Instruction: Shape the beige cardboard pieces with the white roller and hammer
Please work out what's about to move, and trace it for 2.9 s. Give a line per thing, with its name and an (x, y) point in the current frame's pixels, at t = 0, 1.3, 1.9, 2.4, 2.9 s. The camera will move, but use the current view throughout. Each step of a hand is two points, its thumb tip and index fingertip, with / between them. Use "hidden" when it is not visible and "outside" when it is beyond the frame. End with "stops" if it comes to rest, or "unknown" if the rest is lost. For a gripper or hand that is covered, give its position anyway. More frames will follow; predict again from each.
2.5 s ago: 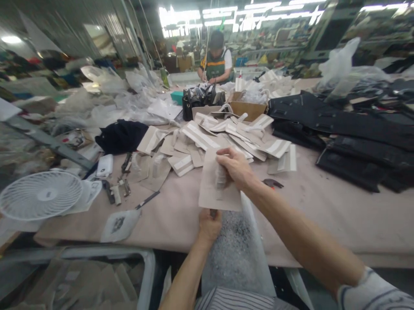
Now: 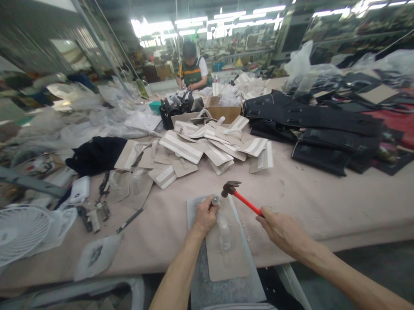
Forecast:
claw hammer with red and black handle: (260, 213) (265, 216) (263, 216) (258, 192) (253, 211)
white cylindrical roller tool with metal end: (215, 201) (204, 203) (206, 204) (208, 205) (210, 205)
left hand: (218, 206)/(221, 201) (209, 205)/(208, 202) (211, 207)/(211, 203) (211, 209)/(214, 206) (212, 210)/(215, 205)
right hand: (259, 218)/(262, 221) (221, 223)/(225, 211) (254, 211)/(257, 213) (253, 196)/(257, 204) (250, 215)/(251, 217)

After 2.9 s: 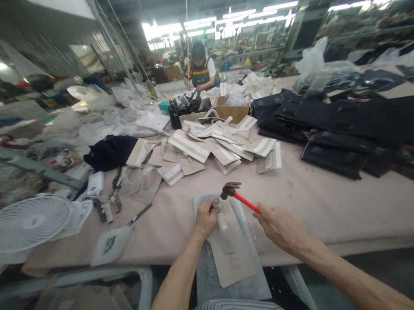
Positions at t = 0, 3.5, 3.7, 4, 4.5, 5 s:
white cylindrical roller tool with metal end: (216, 203) hidden hidden (211, 208) (201, 207) (209, 197)
beige cardboard piece with handle: (270, 158) (220, 168) (215, 165) (238, 165) (232, 206) (228, 240)
right hand: (256, 214)/(258, 217) (216, 151)/(217, 152) (214, 152)/(217, 153) (232, 146)/(236, 154) (227, 187)/(228, 180) (214, 218)/(218, 209)

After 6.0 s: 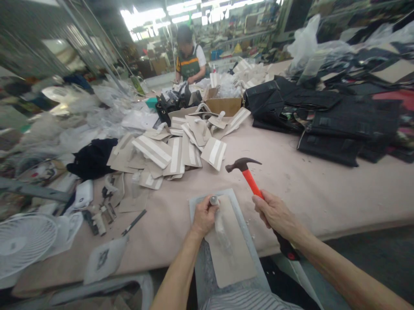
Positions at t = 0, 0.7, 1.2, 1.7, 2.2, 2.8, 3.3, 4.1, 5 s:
claw hammer with red and black handle: (264, 202) (254, 217) (272, 208) (272, 208) (272, 208) (272, 208) (268, 216) (272, 197) (268, 208)
white cylindrical roller tool with metal end: (214, 201) (215, 204) (215, 202) (173, 183) (200, 194) (202, 202) (205, 204) stops
beige cardboard piece with handle: (230, 243) (230, 243) (230, 243) (224, 217) (231, 248) (226, 244) stops
left hand: (217, 205)/(219, 202) (217, 207)/(220, 203) (218, 207)/(219, 203) (186, 185)/(180, 180) (208, 197)/(205, 192) (208, 204)/(207, 200) (210, 206)/(209, 201) stops
right hand: (253, 197)/(257, 205) (250, 215)/(254, 220) (247, 217)/(234, 205) (230, 223)/(224, 219) (218, 215)/(220, 218) (228, 215)/(228, 208) (261, 211)/(262, 214) (255, 202)/(256, 208) (228, 234)/(210, 227)

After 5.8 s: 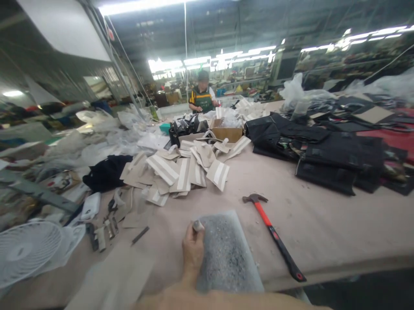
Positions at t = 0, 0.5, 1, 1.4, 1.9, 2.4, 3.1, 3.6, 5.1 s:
claw hammer with red and black handle: (270, 228) (270, 228) (270, 228) (270, 228) (268, 227) (259, 215) (251, 229) (277, 224) (277, 224)
white cylindrical roller tool with metal end: (198, 226) (200, 225) (189, 226) (198, 214) (208, 215) (211, 216) (213, 220) (212, 218) (217, 220)
beige cardboard piece with handle: (218, 174) (217, 168) (224, 249) (219, 259) (219, 259) (219, 259) (219, 259) (219, 259) (234, 266)
left hand: (199, 225)/(205, 227) (202, 225)/(202, 222) (194, 225)/(192, 222) (205, 216)/(202, 211) (213, 217)/(212, 214) (214, 221)/(216, 218) (214, 222)/(217, 219) (215, 224)/(216, 218) (222, 222)/(222, 220)

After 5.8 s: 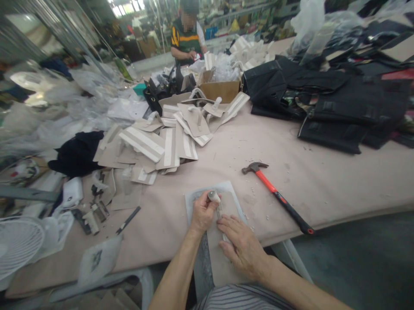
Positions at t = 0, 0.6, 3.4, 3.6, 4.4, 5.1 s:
white cylindrical roller tool with metal end: (213, 197) (216, 202) (199, 201) (198, 200) (197, 193) (206, 189)
beige cardboard piece with handle: (187, 146) (187, 146) (182, 139) (185, 136) (225, 231) (225, 231)
left hand: (219, 200)/(218, 195) (220, 206)/(223, 202) (203, 202)/(203, 196) (203, 202)/(203, 197) (204, 194)/(201, 190) (211, 191)/(210, 187)
right hand: (223, 243)/(215, 229) (270, 199)/(273, 203) (176, 156)/(179, 151) (181, 153)/(185, 149) (234, 270)/(238, 293) (274, 195)/(276, 193)

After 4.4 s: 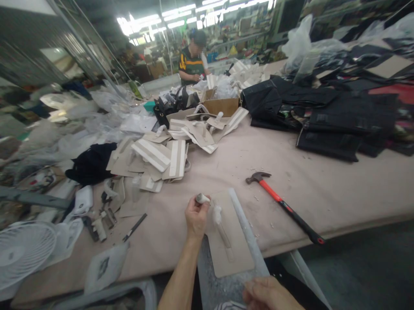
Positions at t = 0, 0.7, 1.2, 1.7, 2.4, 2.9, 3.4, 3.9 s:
claw hammer with red and black handle: (282, 202) (280, 200) (262, 195) (269, 200) (275, 205) stops
white cylindrical roller tool with metal end: (202, 199) (210, 195) (214, 197) (214, 197) (213, 198) (171, 178) (211, 198) (212, 199)
beige cardboard piece with handle: (228, 236) (228, 236) (228, 236) (228, 236) (230, 241) (224, 227) (233, 244) (233, 243)
left hand: (208, 199)/(205, 196) (215, 197)/(214, 194) (216, 201)/(218, 196) (216, 202)/(219, 198) (217, 202)/(217, 196) (183, 182)/(179, 177) (217, 200)/(216, 197) (217, 201)/(216, 198)
right hand: (239, 275)/(244, 300) (275, 201)/(277, 200) (253, 196)/(259, 205) unknown

